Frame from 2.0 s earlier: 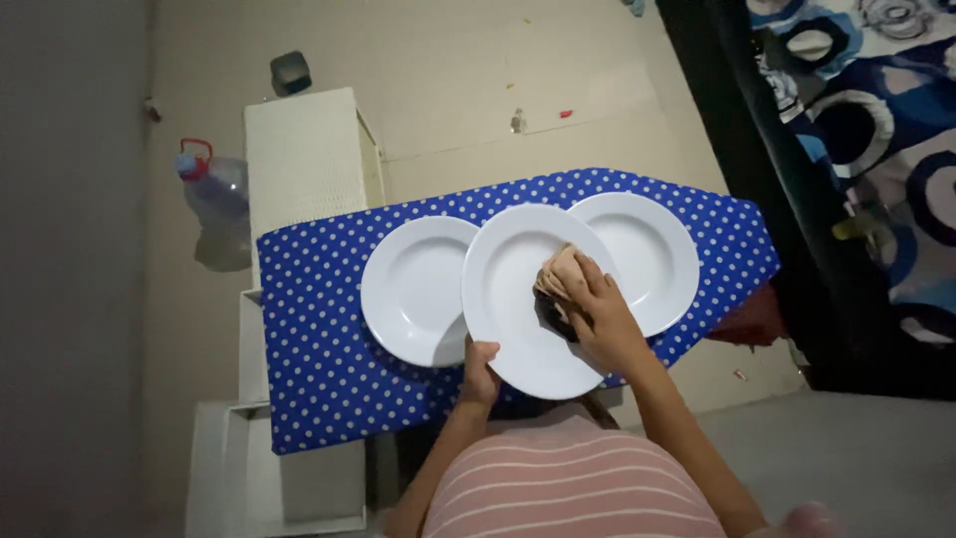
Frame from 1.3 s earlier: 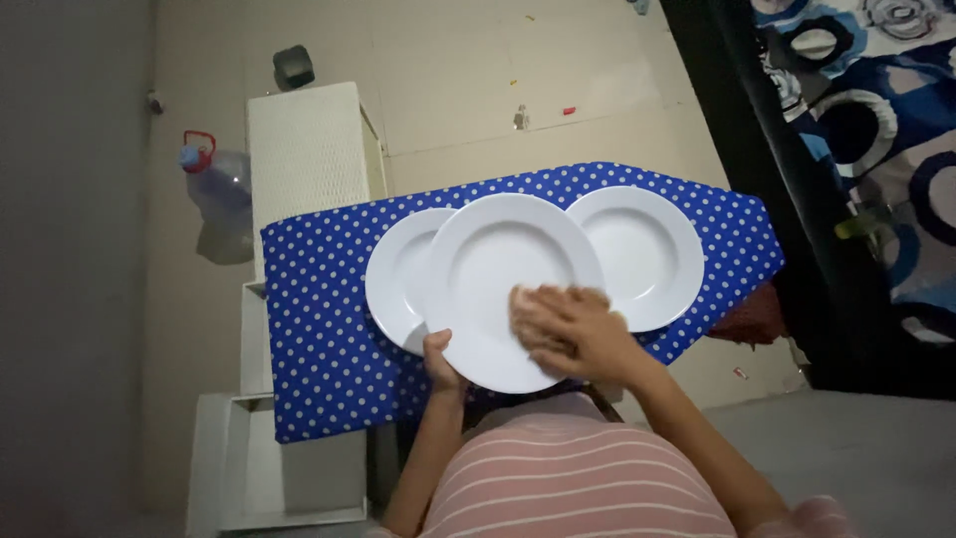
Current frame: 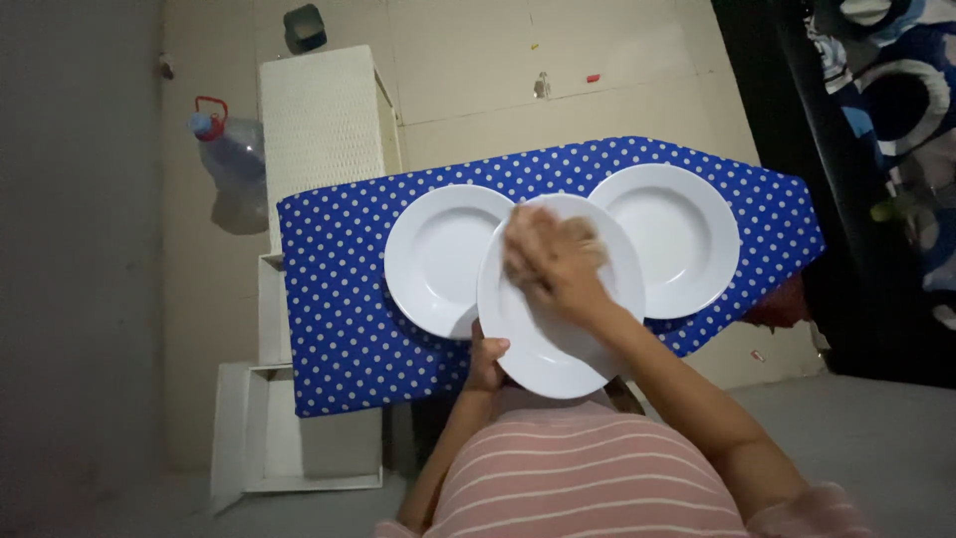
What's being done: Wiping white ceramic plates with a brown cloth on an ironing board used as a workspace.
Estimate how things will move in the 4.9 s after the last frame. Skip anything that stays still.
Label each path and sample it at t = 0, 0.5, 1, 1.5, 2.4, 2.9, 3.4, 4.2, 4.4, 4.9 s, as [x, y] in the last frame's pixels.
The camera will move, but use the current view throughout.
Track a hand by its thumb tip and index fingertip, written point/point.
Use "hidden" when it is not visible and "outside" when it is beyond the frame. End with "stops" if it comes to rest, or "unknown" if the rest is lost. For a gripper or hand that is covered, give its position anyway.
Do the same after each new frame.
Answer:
brown cloth: [541, 244] [551, 289] [505, 287] [570, 271] [508, 255] [561, 232] [587, 246] [585, 228] [564, 258] [530, 217]
white ceramic plate: [560, 296] [500, 278] [507, 262] [504, 196] [503, 237] [465, 260] [491, 252] [488, 250] [477, 252] [499, 279]
left hand: [503, 346]/[514, 304] [441, 337]/[450, 300] [465, 325]/[468, 296] [436, 293]/[412, 250] [450, 295]/[448, 283] [401, 314]/[414, 338] [392, 305]/[402, 278] [428, 299]/[435, 276] [419, 295]/[426, 271] [431, 315]/[444, 346]
right hand: [522, 277]/[519, 226] [529, 322]/[506, 286] [491, 348]/[466, 288] [552, 284]/[539, 257] [472, 283]/[460, 245] [549, 201]/[538, 204] [589, 208]/[571, 203] [578, 220]/[583, 201] [552, 262]/[574, 231] [506, 236]/[503, 183]

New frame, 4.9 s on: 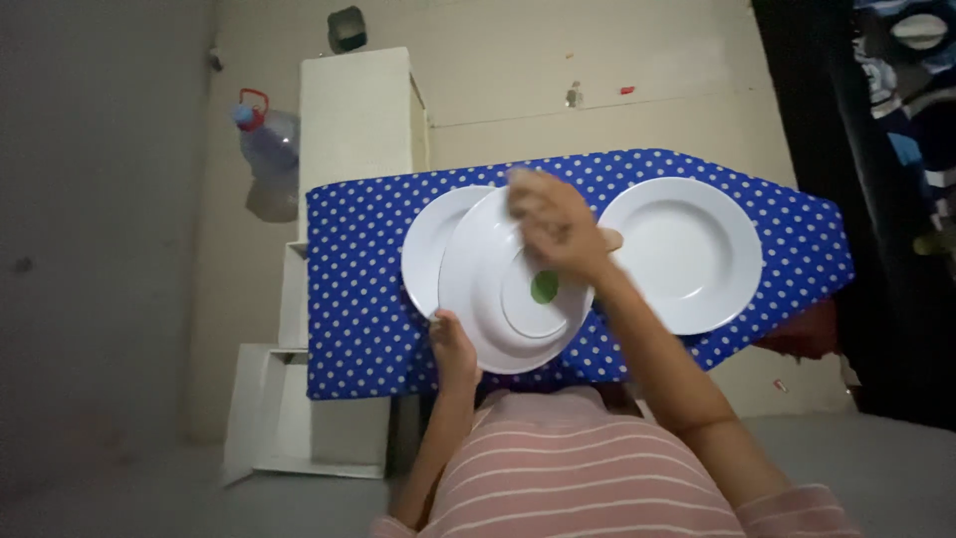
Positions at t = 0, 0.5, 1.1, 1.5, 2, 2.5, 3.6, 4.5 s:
brown cloth: [550, 217] [578, 254] [578, 298] [682, 248] [722, 257] [764, 241] [706, 263] [717, 197]
white ceramic plate: [515, 279] [486, 277] [477, 271] [477, 263] stops
white ceramic plate: [680, 256] [680, 256] [680, 256] [680, 256] [680, 256] [682, 255] [721, 235] [741, 263]
left hand: [446, 310]/[457, 341] [378, 296]/[405, 264] [445, 302]/[420, 278] [532, 274]/[525, 254] [625, 287]/[583, 266] [632, 283]/[591, 271] [649, 286]/[644, 269] [674, 289]/[664, 270]
right hand: [525, 233]/[525, 182] [574, 262]/[567, 247] [577, 314]/[547, 293] [675, 262]/[686, 229] [708, 266]/[709, 240] [747, 249]/[754, 221] [718, 306]/[708, 275] [700, 232]/[700, 187]

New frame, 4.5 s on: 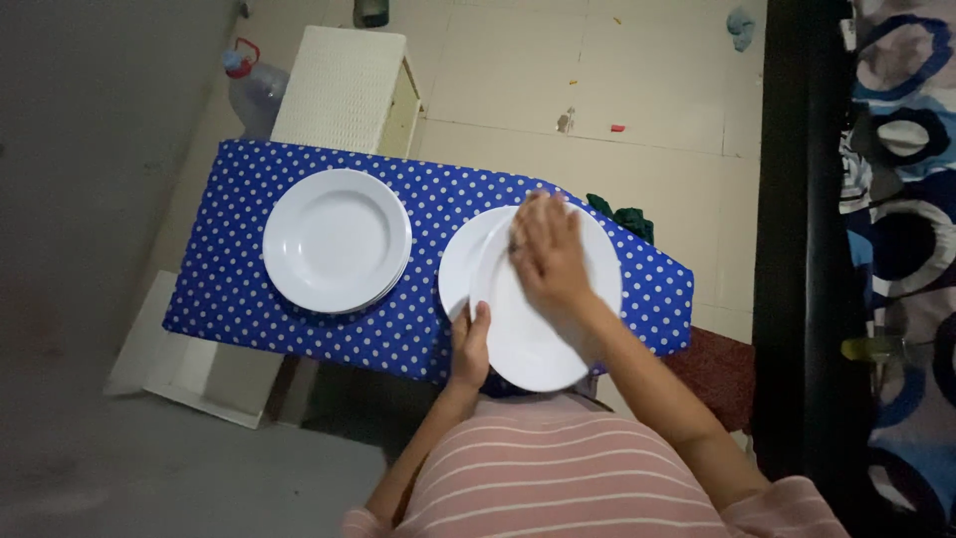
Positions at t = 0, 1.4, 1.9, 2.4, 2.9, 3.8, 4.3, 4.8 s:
brown cloth: [535, 227] [513, 331] [511, 245] [553, 238] [513, 311] [544, 245] [463, 231] [436, 278]
white ceramic plate: [545, 296] [511, 268] [554, 282] [523, 293] [496, 246] [421, 246] [368, 260] [387, 233]
left hand: [481, 304]/[493, 287] [431, 277]/[461, 260] [479, 289]/[499, 279] [457, 300]/[473, 287] [446, 285]/[455, 256] [364, 267]/[374, 269] [306, 297]/[315, 310] [323, 305]/[333, 280]
right hand: [516, 257]/[518, 213] [516, 351]/[496, 323] [502, 278]/[498, 234] [539, 265]/[533, 233] [516, 336]/[485, 294] [535, 225]/[531, 224] [458, 201]/[456, 213] [444, 230]/[431, 230]

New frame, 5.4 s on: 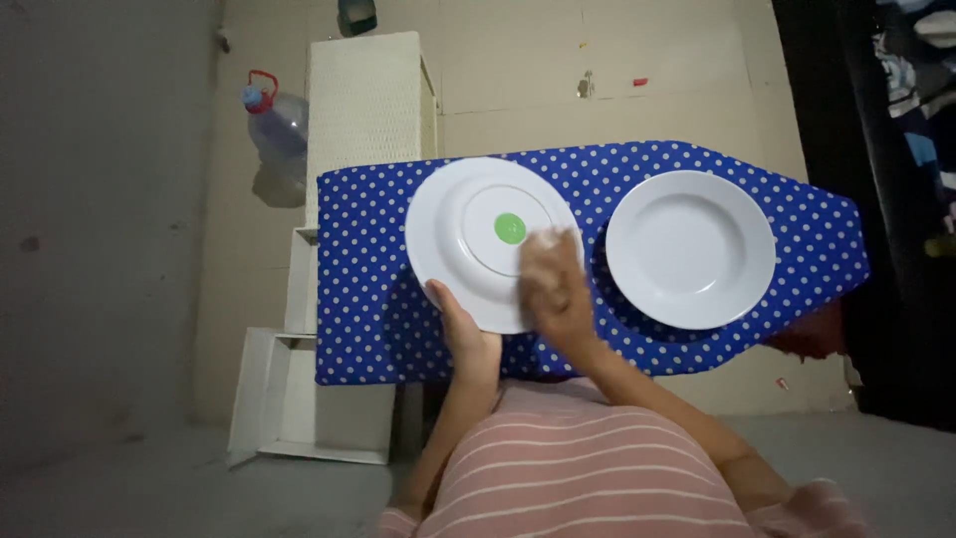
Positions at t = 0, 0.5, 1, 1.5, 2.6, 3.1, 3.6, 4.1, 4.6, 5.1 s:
brown cloth: [544, 266] [558, 206] [582, 274] [587, 294] [778, 230] [754, 231] [785, 230] [774, 237] [742, 283] [742, 217]
white ceramic plate: [494, 245] [500, 271] [499, 272] [489, 260] [501, 246] stops
white ceramic plate: [690, 250] [690, 250] [690, 250] [690, 250] [690, 250] [690, 250] [679, 250] [714, 253] [695, 238] [735, 261]
left hand: [431, 286]/[452, 258] [415, 307]/[439, 288] [383, 284]/[406, 252] [467, 292]/[438, 257] [725, 281]/[713, 267] [704, 271]/[692, 255] [645, 283]/[613, 272] [684, 271]/[665, 258] [657, 276]/[653, 256] [694, 280]/[687, 263]
right hand: [534, 285]/[542, 256] [541, 197]/[536, 174] [566, 278]/[559, 266] [590, 303]/[580, 295] [774, 215]/[772, 204] [750, 251]/[743, 213] [777, 243]/[783, 207] [774, 254]/[784, 202] [737, 304]/[722, 272] [728, 245]/[728, 199]

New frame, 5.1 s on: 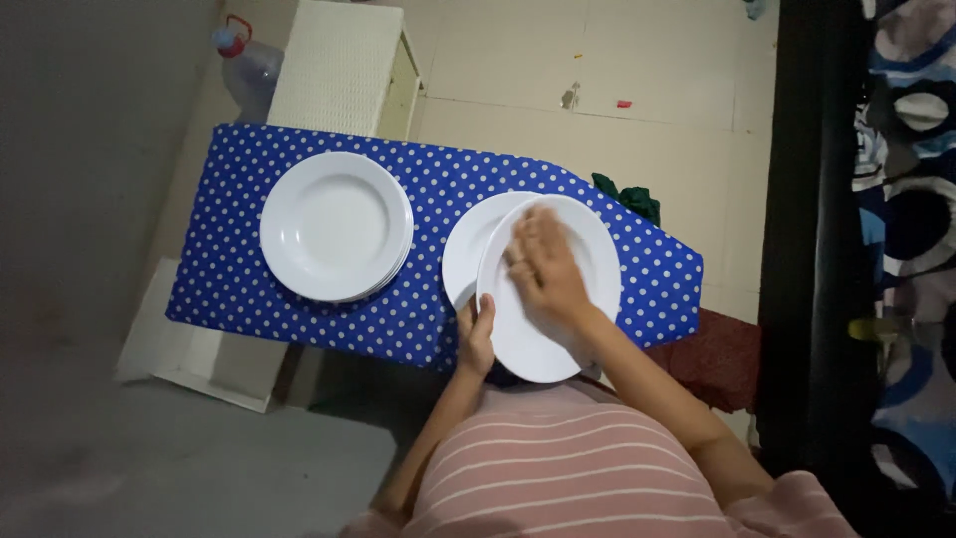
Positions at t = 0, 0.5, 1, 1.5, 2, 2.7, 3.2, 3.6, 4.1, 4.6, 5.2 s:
brown cloth: [530, 244] [544, 261] [533, 220] [559, 269] [600, 222] [601, 260] [559, 262] [562, 225] [466, 246] [326, 281] [295, 259]
white ceramic plate: [548, 288] [503, 269] [535, 293] [501, 234] [521, 280] [524, 241] [506, 231] [527, 283] [419, 250] [369, 243] [346, 221]
left hand: [485, 294]/[497, 278] [429, 291]/[445, 274] [481, 310]/[489, 284] [479, 318]/[472, 283] [461, 275]/[468, 260] [464, 321]/[452, 277] [440, 263]/[454, 241] [462, 280]/[476, 264] [335, 257]/[362, 245] [274, 256]/[313, 237] [272, 245]/[289, 224]
right hand: [513, 267]/[519, 223] [523, 289]/[517, 254] [515, 248]/[512, 192] [544, 242]/[543, 245] [562, 232]/[581, 225] [583, 232]/[581, 229] [549, 272]/[562, 233] [551, 222]/[582, 177] [445, 258]/[446, 256] [323, 307]/[304, 267] [296, 308]/[271, 242]

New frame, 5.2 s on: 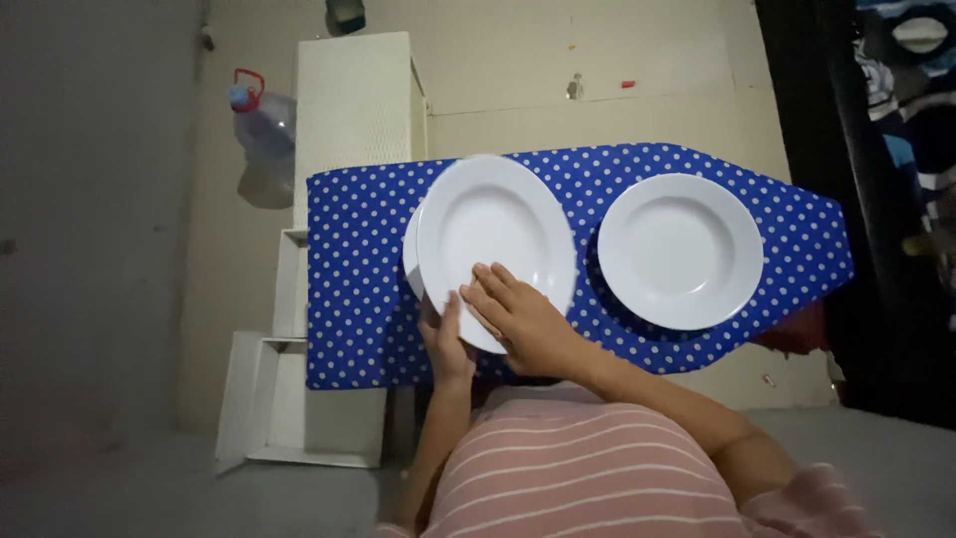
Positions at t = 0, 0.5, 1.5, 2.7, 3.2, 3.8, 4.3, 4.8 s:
brown cloth: [490, 303] [615, 281] [606, 201] [613, 262] [570, 288] [586, 207] [517, 253] [596, 246]
white ceramic plate: [496, 254] [516, 236] [523, 269] [530, 229] [510, 238] [529, 272] [522, 254] [489, 263]
left hand: [451, 296]/[448, 272] [441, 279]/[443, 262] [450, 308]/[450, 340] [486, 293]/[486, 274] [432, 286]/[462, 250] [450, 307]/[459, 301] [442, 299]/[465, 283] [400, 297]/[415, 299]
right hand: [500, 353]/[465, 292] [599, 258]/[582, 253] [581, 179]/[573, 187] [624, 218]/[618, 224] [554, 282]/[560, 269] [579, 195]/[574, 174] [501, 269]/[493, 234] [569, 231]/[570, 217]

